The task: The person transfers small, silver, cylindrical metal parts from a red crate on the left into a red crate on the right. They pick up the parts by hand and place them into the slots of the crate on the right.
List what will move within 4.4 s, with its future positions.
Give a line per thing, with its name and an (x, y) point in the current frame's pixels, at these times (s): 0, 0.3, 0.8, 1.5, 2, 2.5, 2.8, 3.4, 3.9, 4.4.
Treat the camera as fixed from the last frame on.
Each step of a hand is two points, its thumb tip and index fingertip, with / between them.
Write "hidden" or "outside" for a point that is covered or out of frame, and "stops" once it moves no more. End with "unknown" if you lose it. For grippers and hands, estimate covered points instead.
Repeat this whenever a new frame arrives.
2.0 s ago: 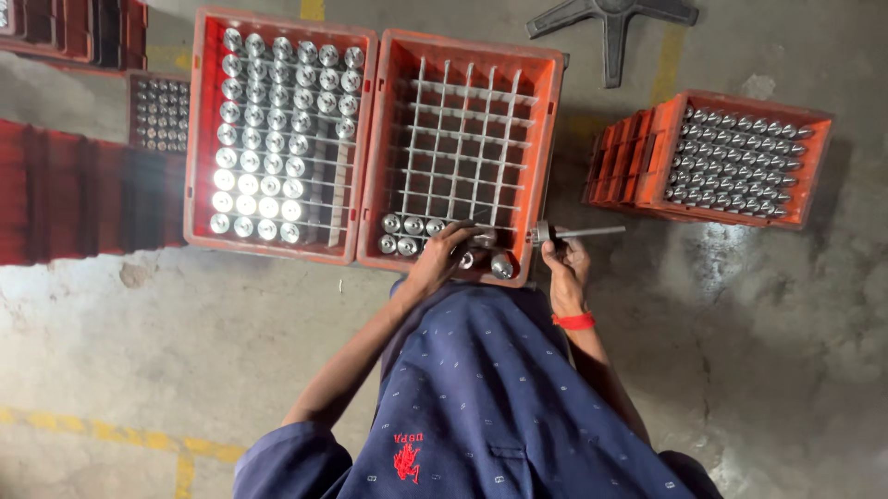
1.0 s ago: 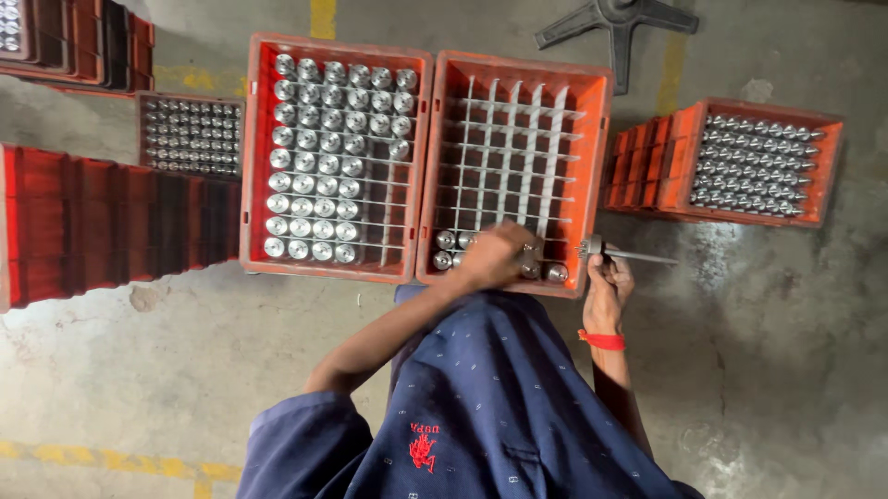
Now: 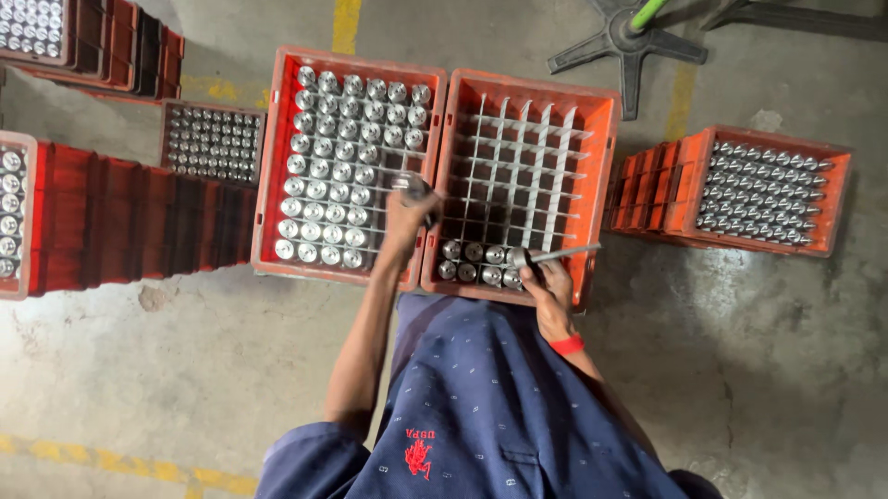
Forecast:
metal gauge with long rod handle: (541, 256) (533, 247) (582, 250) (615, 275) (582, 277) (536, 249) (529, 270) (582, 261) (568, 292) (599, 287)
silver cylindrical metal part: (413, 190) (490, 270) (526, 276) (562, 268) stops
silver cylindrical metal part: (413, 139) (413, 139) (413, 139) (413, 139) (413, 149) (478, 264) (493, 284) (458, 239) stops
left hand: (440, 194)/(431, 199) (495, 282)/(489, 262) (536, 294)/(523, 263) (446, 199)/(442, 185) (431, 154)/(412, 132) (488, 278)/(478, 256) (505, 302)/(501, 277) (450, 263)/(461, 228) (405, 171)/(387, 146) (414, 153)/(390, 132)
right hand: (519, 269)/(525, 253) (515, 268)/(518, 243) (569, 261)/(568, 251) (599, 280)/(602, 267) (563, 285)/(565, 274) (518, 268)/(522, 249) (513, 292)/(514, 265) (569, 268)/(565, 259) (570, 282)/(545, 283) (587, 282)/(582, 289)

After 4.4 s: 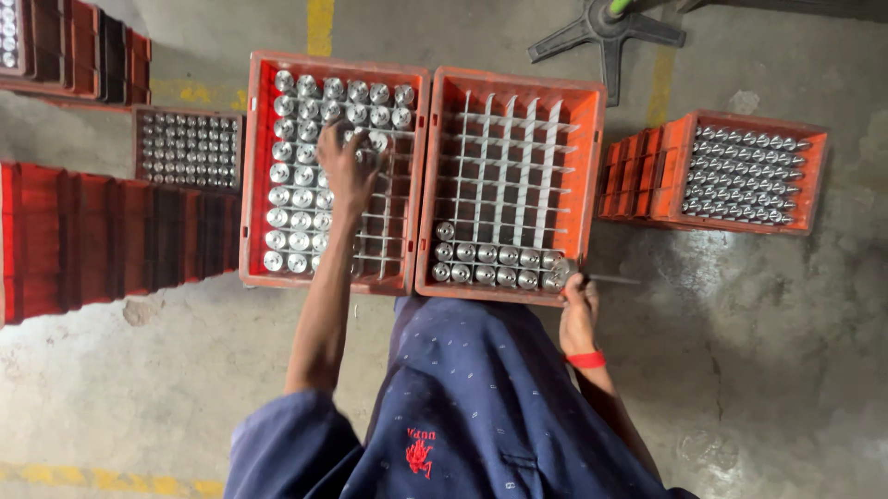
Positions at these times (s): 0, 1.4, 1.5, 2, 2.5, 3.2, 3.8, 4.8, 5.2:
metal gauge with long rod handle: (588, 274) (538, 243) (563, 231) (562, 254) (558, 274) (513, 247) (573, 224) (551, 264) (537, 249)
silver cylindrical metal part: (377, 141) (481, 273) (469, 245) (466, 228) stops
silver cylindrical metal part: (401, 118) (401, 118) (401, 118) (401, 118) (399, 115) (473, 266) (486, 232) stops
silver cylindrical metal part: (380, 116) (380, 116) (380, 116) (380, 116) (380, 116) (380, 116) (380, 116) (374, 112) (407, 179)
left hand: (395, 149)/(369, 128) (495, 288)/(476, 262) (478, 266)/(463, 234) (399, 170)/(409, 146) (405, 119)/(392, 95) (480, 278)/(474, 257) (474, 252)/(489, 222) (394, 113)/(368, 87) (423, 179)/(411, 164)
right hand: (576, 270)/(571, 277) (529, 255)/(526, 242) (552, 239)/(546, 233) (548, 258)/(549, 243) (541, 278)/(546, 263) (497, 268)/(499, 246) (556, 236)/(558, 224) (533, 269)/(539, 251) (518, 261)/(520, 245)

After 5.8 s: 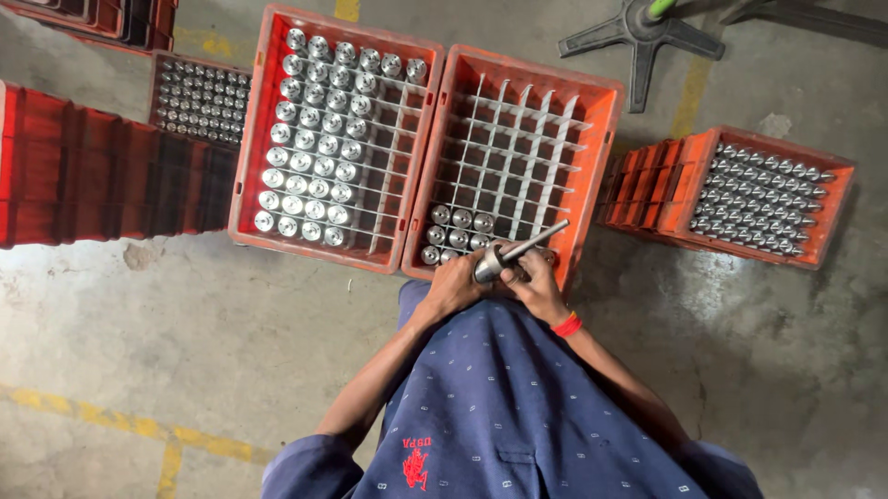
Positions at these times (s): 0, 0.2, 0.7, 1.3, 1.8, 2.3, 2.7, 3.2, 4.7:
metal gauge with long rod handle: (516, 252) (567, 233) (579, 256) (552, 281) (514, 233) (518, 247) (603, 233) (572, 270) (531, 253)
silver cylindrical metal part: (487, 268) (492, 244) (506, 228) stops
silver cylindrical metal part: (416, 68) (416, 68) (416, 68) (415, 67) (435, 217) (488, 267) (525, 234) stops
silver cylindrical metal part: (391, 64) (391, 64) (391, 64) (391, 64) (391, 64) (391, 64) (391, 64) (391, 64) (496, 272)
left hand: (496, 284)/(486, 261) (497, 263)/(486, 230) (439, 185)/(448, 164) (426, 73)/(410, 47) (451, 230)/(447, 218) (498, 288)/(494, 263) (508, 253)/(534, 226) (396, 87)/(383, 62) (500, 294)/(502, 267)
right hand: (502, 274)/(504, 254) (552, 240)/(551, 231) (578, 263)/(572, 249) (533, 288)/(537, 269) (493, 249)/(499, 231) (504, 271)/(504, 249) (582, 241)/(588, 227) (551, 275)/(555, 263) (514, 277)/(516, 252)

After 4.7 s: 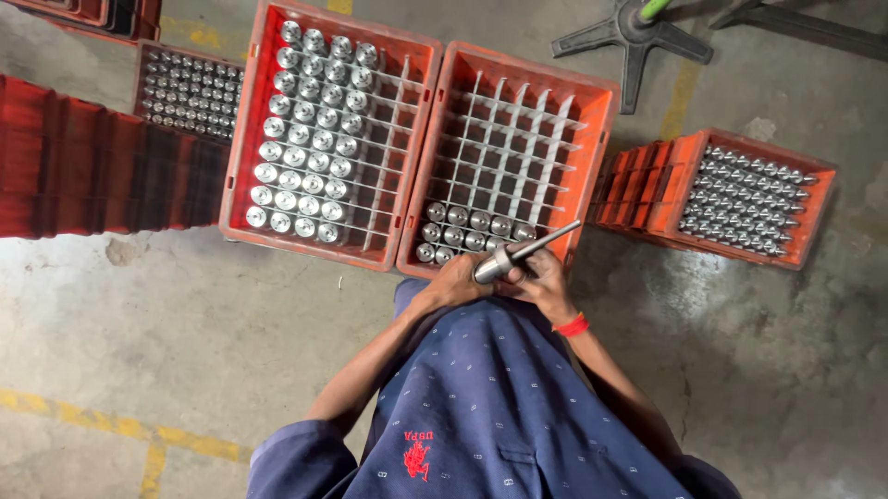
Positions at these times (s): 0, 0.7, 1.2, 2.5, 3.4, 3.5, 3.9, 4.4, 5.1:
metal gauge with long rod handle: (526, 251) (593, 257) (541, 244) (549, 236) (531, 248) (531, 254) (518, 247) (533, 263) (568, 246)
silver cylindrical metal part: (491, 269) (546, 238) stops
silver cylindrical metal part: (332, 211) (332, 211) (334, 212) (463, 236) (443, 193) stops
silver cylindrical metal part: (328, 232) (328, 232) (328, 232) (328, 232) (309, 225) (319, 233) (388, 201) (498, 276) (461, 199)
left hand: (496, 291)/(498, 264) (470, 250)/(477, 233) (348, 218)/(322, 203) (473, 256)/(456, 219) (340, 232)/(328, 227) (341, 242)/(315, 232) (419, 206)/(407, 216) (503, 288)/(496, 269) (450, 214)/(466, 190)
right hand: (510, 274)/(511, 250) (573, 261)/(580, 250) (521, 253)/(527, 242) (530, 247)/(537, 233) (510, 259)/(516, 245) (513, 264)/(519, 251) (497, 262)/(500, 244) (514, 286)/(518, 259) (546, 250)/(553, 245)

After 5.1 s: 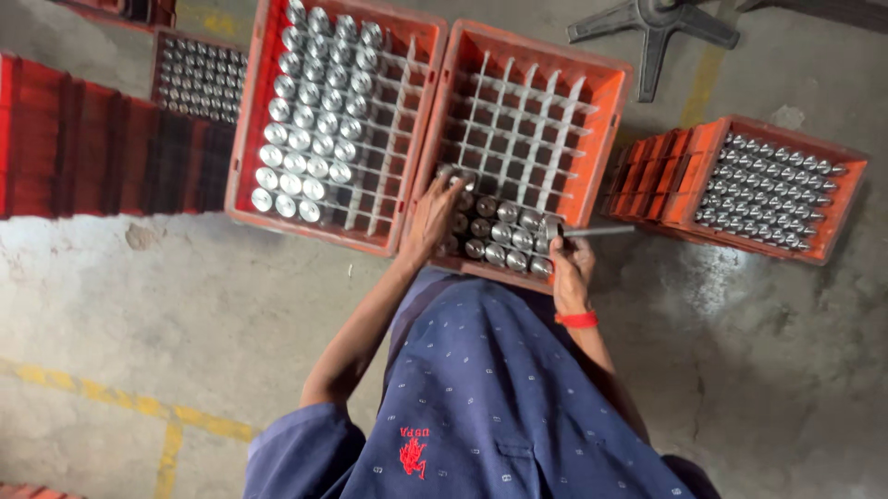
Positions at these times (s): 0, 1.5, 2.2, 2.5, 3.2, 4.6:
metal gauge with long rod handle: (574, 231) (502, 237) (564, 233) (549, 240) (508, 216) (554, 241)
silver cylindrical metal part: (340, 172) (470, 250) (485, 186) stops
silver cylindrical metal part: (346, 150) (346, 150) (346, 150) (346, 152) (441, 215) (512, 192)
left hand: (454, 197)/(470, 173) (478, 267)/(478, 246) (459, 211)/(479, 184) (360, 161)/(339, 138) (454, 228)/(447, 210) (367, 137)/(344, 112)
right hand: (552, 236)/(559, 231) (481, 261)/(486, 231) (542, 243)/(552, 225) (527, 247)/(535, 230) (487, 231)/(495, 213) (533, 247)/(538, 232)

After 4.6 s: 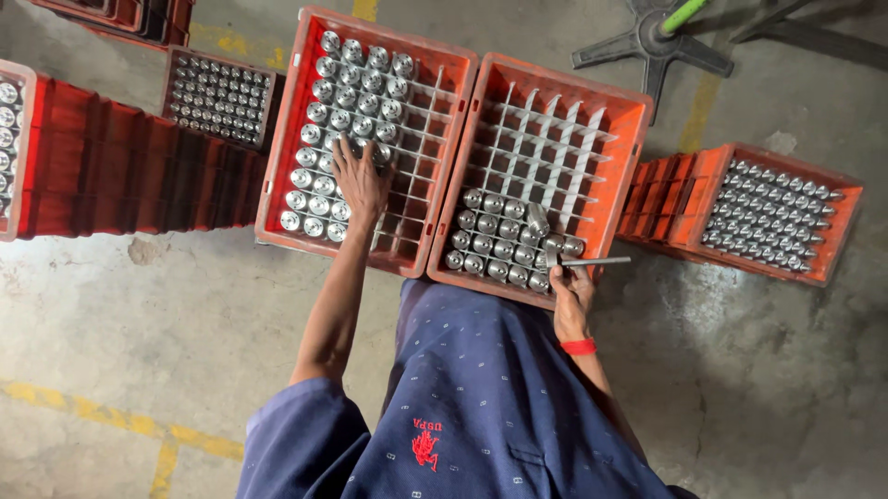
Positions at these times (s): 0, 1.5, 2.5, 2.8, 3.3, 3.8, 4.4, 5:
metal gauge with long rod handle: (573, 262) (642, 257) (605, 277) (578, 269) (539, 249) (537, 263) (614, 262) (591, 276)
silver cylindrical metal part: (380, 154) (580, 232) stops
silver cylindrical metal part: (386, 132) (386, 132) (385, 133) (383, 133) (458, 214) (505, 279) (561, 227) (565, 227)
left hand: (393, 159)/(372, 136) (556, 254)/(579, 224) (421, 144)/(405, 122) (407, 132)/(383, 113) (480, 227)/(475, 218) (512, 300)/(510, 278) (530, 234)/(551, 219) (412, 117)/(386, 97)
right hand: (553, 268)/(557, 254) (622, 260)/(628, 249) (584, 280)/(587, 267) (556, 273)/(561, 261) (518, 264)/(523, 244) (521, 288)/(522, 264) (592, 268)/(597, 257) (571, 278)/(576, 269)

